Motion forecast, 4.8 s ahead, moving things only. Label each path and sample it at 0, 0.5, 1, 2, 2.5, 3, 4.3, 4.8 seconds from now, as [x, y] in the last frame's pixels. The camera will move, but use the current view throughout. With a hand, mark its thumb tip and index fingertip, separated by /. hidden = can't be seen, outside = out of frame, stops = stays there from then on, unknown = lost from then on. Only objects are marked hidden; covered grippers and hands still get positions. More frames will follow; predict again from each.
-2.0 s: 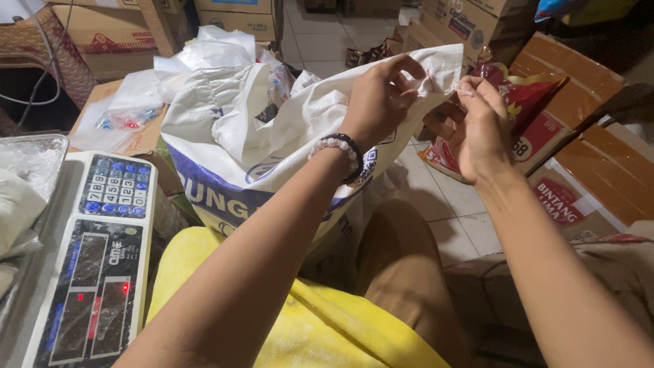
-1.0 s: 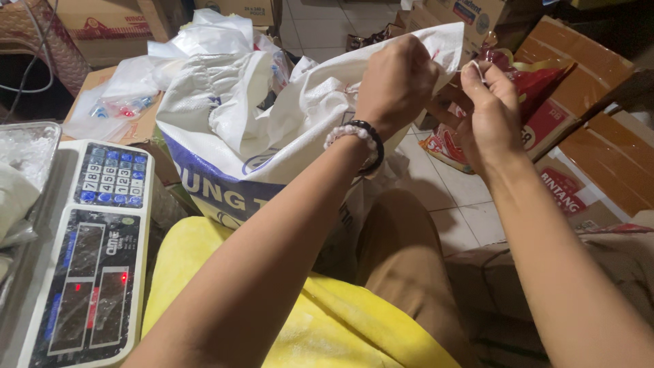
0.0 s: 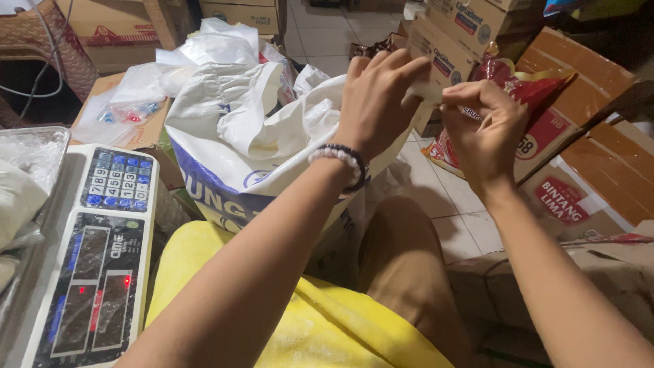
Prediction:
thin stitching thread: [437, 101] hidden hidden hidden hidden hidden [440, 63] [443, 62]
left hand: [423, 96]/[426, 75] [414, 109]/[419, 90] [419, 106]/[418, 88] [428, 86]/[428, 64] [431, 75]/[427, 61] [432, 37]/[431, 33] [423, 77]/[427, 77] [424, 71]/[424, 71]
right hand: [448, 101]/[447, 97] [436, 95]/[431, 99] [427, 88]/[429, 98] [443, 46]/[431, 83] [455, 47]/[454, 55] [434, 72]/[430, 73] [458, 69]/[455, 71] [457, 69]/[456, 72]

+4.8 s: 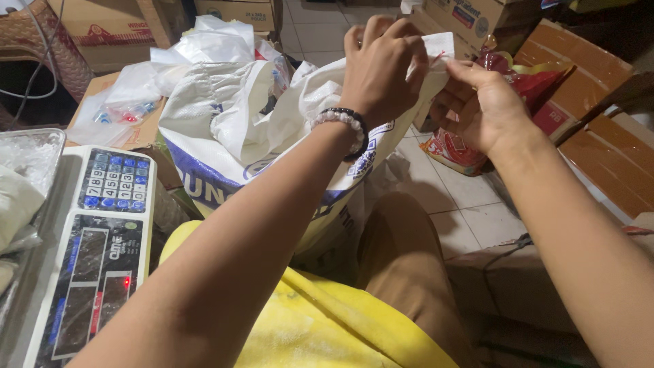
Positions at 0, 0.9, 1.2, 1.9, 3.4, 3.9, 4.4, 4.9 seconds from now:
thin stitching thread: [438, 56] [428, 57] [435, 58] hidden hidden [422, 66] [427, 62] [433, 58]
left hand: [420, 66]/[420, 66] [406, 46]/[403, 48] [427, 69]/[415, 66] [413, 64]/[406, 58] [410, 74]/[402, 63] [413, 64]/[407, 61] [414, 64]/[412, 58] [402, 63]/[398, 56]
right hand: [453, 63]/[452, 66] [441, 53]/[446, 41] [443, 56]/[439, 51] [423, 64]/[428, 49] [427, 58]/[414, 69] [431, 61]/[424, 62] [434, 58]/[430, 62] [437, 36]/[430, 42]

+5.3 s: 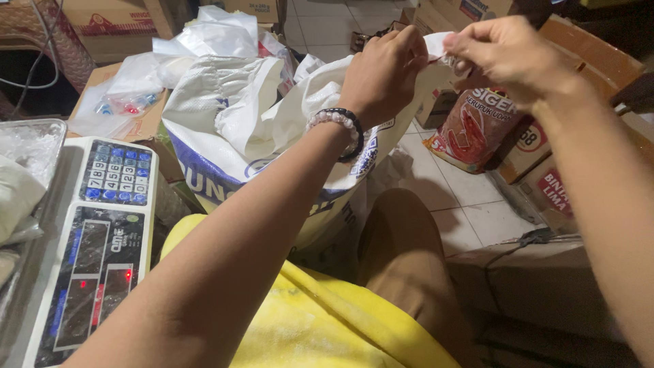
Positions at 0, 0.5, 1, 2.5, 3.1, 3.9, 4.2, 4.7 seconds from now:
thin stitching thread: [448, 57] [465, 27] hidden [456, 15] [444, 29] [431, 47] hidden hidden
left hand: [419, 61]/[417, 55] [446, 52]/[435, 52] [424, 36]/[420, 36] [433, 50]/[429, 52] [429, 46]/[415, 43] [423, 33]/[426, 24] [423, 36]/[426, 27] [435, 41]/[435, 32]
right hand: [451, 33]/[451, 53] [477, 7]/[470, 23] [478, 17]/[466, 22] [452, 19]/[451, 20] [444, 54]/[439, 50] [436, 50]/[431, 56] [433, 51]/[426, 49] [425, 60]/[422, 55]

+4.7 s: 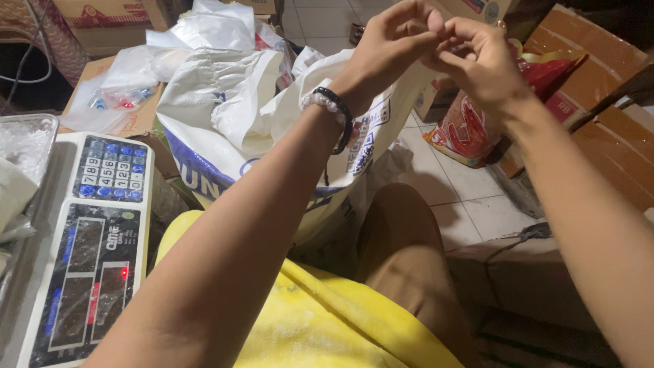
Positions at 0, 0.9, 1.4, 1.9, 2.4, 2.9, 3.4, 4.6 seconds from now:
thin stitching thread: hidden [487, 32] [466, 62] [452, 52] [475, 44] [447, 62] [449, 61] hidden
left hand: [439, 33]/[439, 23] [436, 57]/[436, 53] [449, 60]/[443, 59] [428, 45]/[422, 28] [419, 47]/[424, 45] [448, 68]/[437, 62] [440, 59]/[436, 58] [443, 64]/[438, 55]
right hand: [429, 52]/[425, 47] outside [485, 51]/[474, 62] [463, 54]/[458, 59] [478, 48]/[479, 27] [456, 70]/[460, 54] [456, 54]/[457, 58] [465, 50]/[445, 68]

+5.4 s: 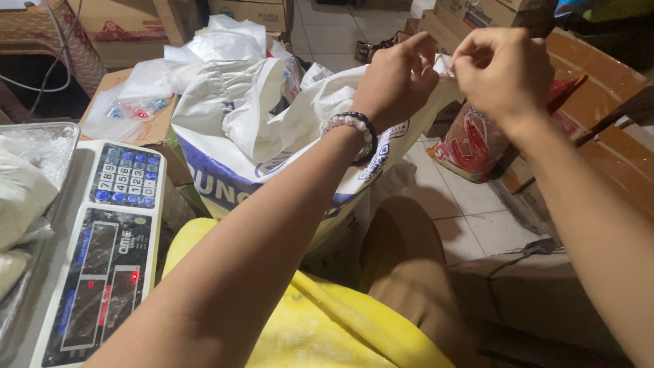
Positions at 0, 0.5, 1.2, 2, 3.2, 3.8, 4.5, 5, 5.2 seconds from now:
thin stitching thread: [450, 70] [449, 79] [449, 92] hidden [439, 76] [430, 70] [431, 56] hidden hidden
left hand: [433, 72]/[428, 61] [436, 71]/[430, 62] [431, 80]/[425, 75] [432, 78]/[426, 74] [419, 71]/[411, 68] [423, 15]/[417, 12] [435, 61]/[428, 54] [420, 41]/[427, 35] [418, 78]/[421, 77]

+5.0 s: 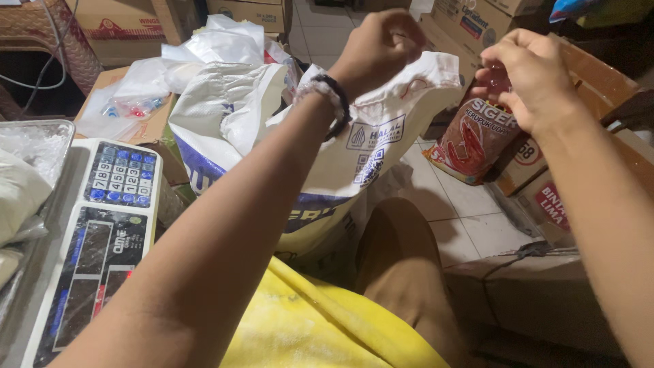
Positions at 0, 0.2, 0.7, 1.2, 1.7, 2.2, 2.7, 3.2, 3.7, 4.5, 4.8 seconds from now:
thin stitching thread: hidden hidden hidden hidden hidden hidden hidden [464, 22] [443, 88] hidden hidden
left hand: [422, 44]/[428, 37] [419, 81]/[422, 80] [425, 79]/[423, 76] [415, 67]/[405, 62] [425, 75]/[421, 72] [431, 31]/[427, 40] [423, 53]/[429, 30] [426, 82]/[421, 75] [427, 74]/[421, 70] [428, 69]/[421, 73] [413, 73]/[412, 67]
right hand: [480, 53]/[486, 58] [465, 66]/[458, 78] [456, 63]/[456, 71] [455, 66]/[454, 69] [458, 60]/[458, 65] [439, 66]/[444, 49] [434, 49]/[434, 52] outside/[518, 16] [453, 74]/[451, 64] [450, 66]/[452, 71] [442, 70]/[456, 54]

